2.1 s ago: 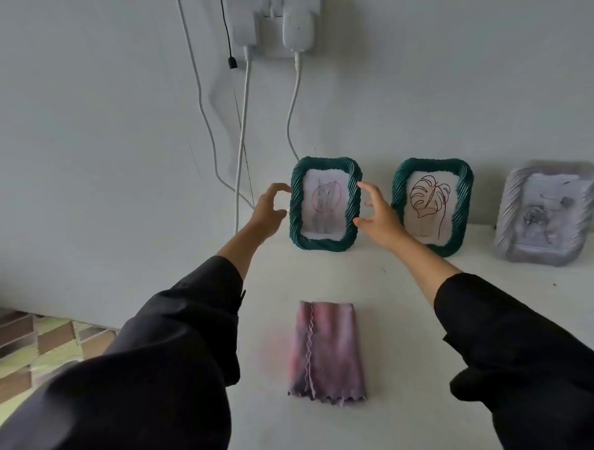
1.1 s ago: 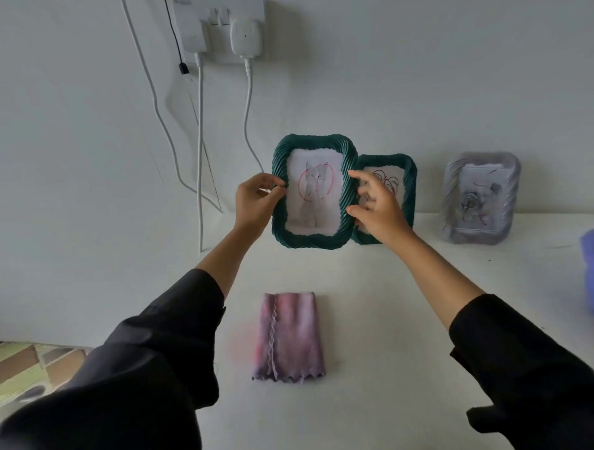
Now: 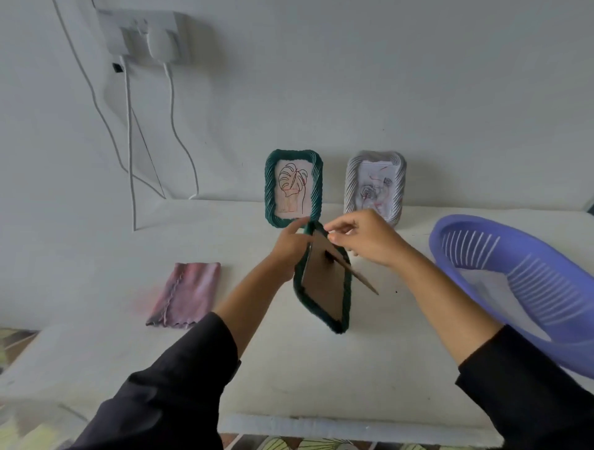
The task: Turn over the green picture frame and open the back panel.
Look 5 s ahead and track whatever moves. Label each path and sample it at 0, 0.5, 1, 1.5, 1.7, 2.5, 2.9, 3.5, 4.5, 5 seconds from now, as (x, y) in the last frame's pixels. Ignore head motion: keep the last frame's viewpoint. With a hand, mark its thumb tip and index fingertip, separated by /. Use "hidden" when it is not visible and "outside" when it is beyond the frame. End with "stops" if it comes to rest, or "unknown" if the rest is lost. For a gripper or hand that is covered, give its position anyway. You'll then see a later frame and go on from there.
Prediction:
green picture frame: (322, 276) (329, 293) (329, 297) (326, 296) (326, 296) (326, 293) stops
brown cardboard back panel: (326, 276) (326, 293) (329, 296) (326, 295) (326, 295) (325, 292) stops
left hand: (309, 241)/(310, 221) (288, 277)/(298, 262) (301, 255)/(305, 256) (305, 252)/(301, 253) (305, 250)/(301, 253) (307, 270)/(302, 262) (302, 314)/(301, 309) (304, 336)/(312, 324) (296, 282)/(302, 288) (300, 278)/(293, 287)
right hand: (328, 235)/(322, 227) (332, 296)/(330, 282) (349, 258)/(344, 256) (347, 256)/(347, 259) (344, 258)/(347, 260) (353, 273)/(350, 272) (351, 325)/(355, 318) (347, 337)/(350, 329) (350, 295)/(351, 286) (351, 296)/(352, 286)

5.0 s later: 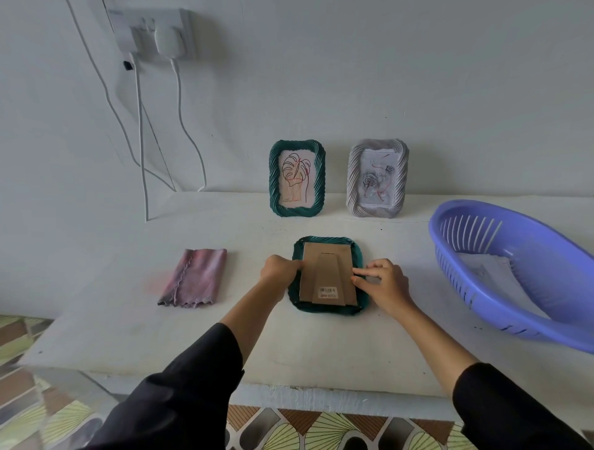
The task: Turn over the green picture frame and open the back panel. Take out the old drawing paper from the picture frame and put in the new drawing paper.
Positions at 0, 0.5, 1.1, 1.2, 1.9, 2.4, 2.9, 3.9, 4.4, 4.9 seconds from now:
brown cardboard back panel: (328, 274) (329, 273) (328, 276) (328, 275) (330, 271) (328, 270) (309, 264) (263, 273) stops
white drawing paper with faint sketch: hidden hidden hidden hidden (314, 297) (314, 297) (314, 297) (314, 297) (321, 272) (429, 266)
left hand: (302, 263)/(296, 272) (313, 259)/(299, 271) (300, 263)/(305, 264) (299, 263)/(305, 264) (312, 261)/(307, 252) (307, 265)/(307, 249) (284, 259)/(294, 243) (312, 270)/(299, 260) (310, 271)/(304, 267) (392, 271)/(394, 266)
right hand: (351, 279)/(353, 270) (353, 281)/(353, 271) (352, 281)/(353, 271) (352, 281)/(353, 271) (352, 281)/(354, 272) (353, 279)/(353, 269) (351, 282)/(350, 270) (351, 282)/(350, 271) (352, 280)/(349, 271) (456, 271)/(482, 273)

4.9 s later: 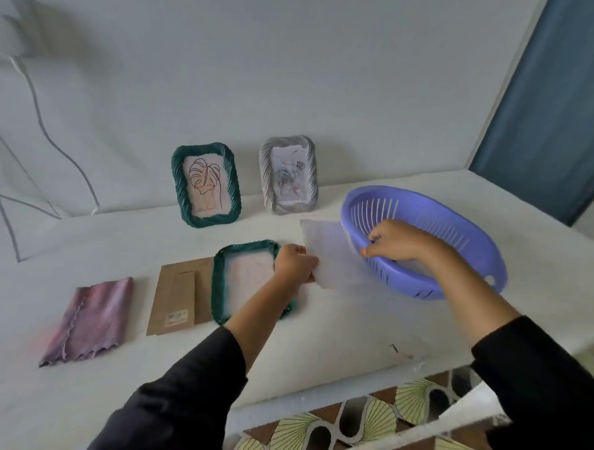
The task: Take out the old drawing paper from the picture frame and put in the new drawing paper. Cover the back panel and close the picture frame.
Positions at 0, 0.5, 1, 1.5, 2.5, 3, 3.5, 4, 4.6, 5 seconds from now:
brown cardboard back panel: (183, 295) (183, 295) (183, 295) (183, 295) (183, 295) (183, 295) (183, 295) (187, 293) (164, 279) (238, 269)
white drawing paper with faint sketch: (335, 254) (373, 274) (359, 272) stops
white drawing paper with gray sketch: (413, 266) (413, 266) (399, 253) (422, 238) (257, 280) (255, 280) (255, 281) (254, 281) (253, 281) (256, 300)
purple plastic basket: (423, 241) (434, 239) (425, 242) (427, 243) (402, 242) stops
left hand: (313, 263)/(313, 259) (350, 267)/(339, 267) (365, 230)/(352, 212) (363, 200)/(355, 204) (229, 269)/(215, 260) (233, 274)/(225, 263) (233, 275)/(225, 261) (192, 288)/(168, 275) (170, 271)/(152, 247) (239, 257)/(228, 239)
right hand: (365, 252)/(385, 250) (359, 250)/(385, 252) (409, 273)/(424, 256) (436, 221)/(434, 221) (272, 267)/(275, 257) (275, 270)/(275, 260) (274, 273)/(276, 260) (274, 275)/(272, 260) (273, 268)/(270, 257) (271, 250)/(269, 247)

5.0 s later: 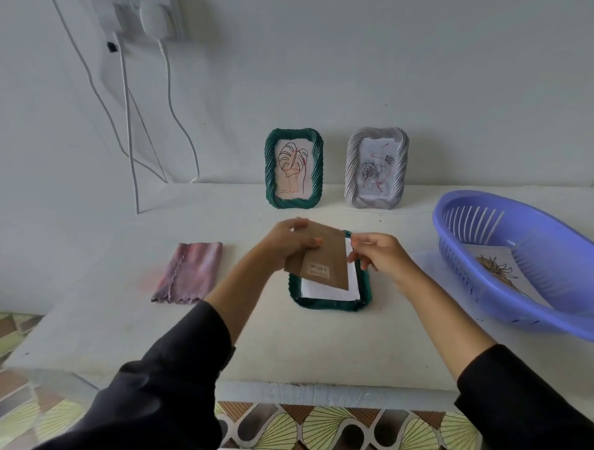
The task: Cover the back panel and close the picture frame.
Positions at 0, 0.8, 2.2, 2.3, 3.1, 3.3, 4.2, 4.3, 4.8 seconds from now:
brown cardboard back panel: (318, 254) (333, 261) (329, 267) (330, 267) (330, 268) stops
left hand: (322, 243)/(311, 223) (326, 256)/(317, 251) (323, 258)/(312, 259) (323, 258)/(310, 255) (320, 259)/(310, 259) (320, 260)/(307, 258) (331, 275)/(313, 263) (330, 274)/(312, 261) (325, 278)/(308, 270)
right hand: (353, 242)/(349, 239) (357, 258)/(352, 248) (358, 255)/(356, 252) (359, 254)/(358, 251) (337, 240)/(339, 231) (336, 243)/(339, 237) (336, 247)/(343, 239) (338, 248)/(345, 237) (350, 263)/(357, 265)

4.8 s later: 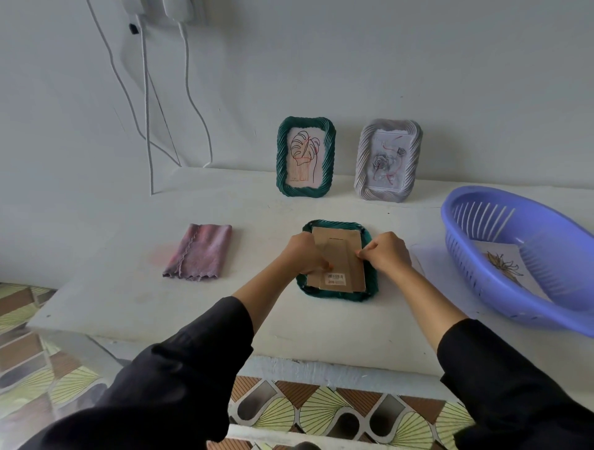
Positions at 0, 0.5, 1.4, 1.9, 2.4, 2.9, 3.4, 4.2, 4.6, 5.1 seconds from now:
green picture frame: (337, 260) (337, 261) (335, 261) (336, 261) (337, 260) (335, 260) (336, 263) (337, 263) (337, 261) (370, 245)
brown cardboard back panel: (336, 259) (336, 260) (335, 260) (336, 260) (336, 259) (334, 259) (335, 262) (337, 261) (336, 260) (367, 246)
left hand: (330, 264)/(314, 256) (310, 286)/(312, 279) (312, 286)/(310, 282) (315, 280)/(306, 278) (321, 271)/(310, 265) (313, 230)/(311, 222) (317, 228)/(316, 220) (316, 224)/(315, 221) (303, 244)/(304, 233) (325, 209)/(326, 207)
right hand: (356, 251)/(362, 254) (358, 287)/(361, 286) (358, 285)/(378, 294) (366, 283)/(378, 289) (361, 282)/(370, 291) (357, 235)/(355, 224) (357, 230)/(357, 222) (361, 230)/(356, 229) (367, 260)/(364, 246) (383, 208)/(382, 208)

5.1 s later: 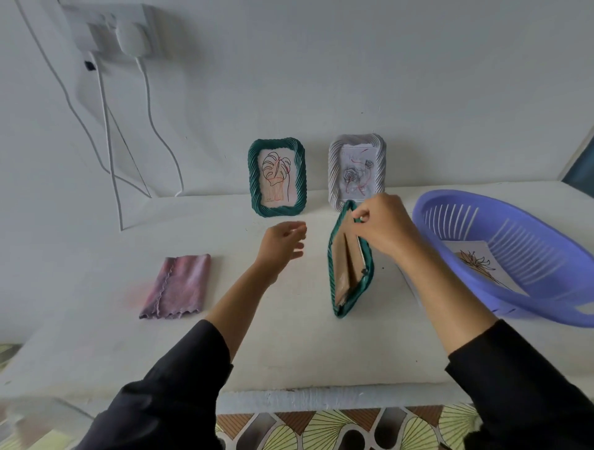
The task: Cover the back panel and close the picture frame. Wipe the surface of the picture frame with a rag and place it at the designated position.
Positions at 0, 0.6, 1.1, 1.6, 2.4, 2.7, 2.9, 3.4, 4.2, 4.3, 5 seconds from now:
green picture frame: (351, 259) (303, 278) (308, 283) stops
white drawing paper with gray sketch: hidden (303, 275) (308, 279) (308, 279) (310, 278) (306, 287) (306, 274) (304, 277) (307, 273) (306, 278) (314, 285)
pink folded rag: (177, 287) (177, 287) (177, 287) (175, 283) (338, 227) (319, 260) (322, 285) (330, 281) (328, 298) (335, 293) (294, 259)
left hand: (302, 228)/(303, 226) (274, 255)/(274, 242) (234, 255)/(209, 238) (201, 257)/(178, 263) (281, 251)/(273, 238) (279, 261)/(278, 246) (279, 260)/(277, 245) (282, 262)/(278, 246) (280, 261)/(278, 245) (280, 260)/(278, 246) (308, 243)/(296, 221)
right hand: (358, 221)/(358, 221) (341, 263)/(345, 252) (336, 268)/(341, 251) (334, 265)/(340, 251) (340, 236)/(337, 228) (309, 267)/(296, 247) (318, 295)/(297, 284) (331, 285)/(308, 280) (329, 304)/(300, 299) (342, 294)/(313, 292) (332, 235)/(310, 246)

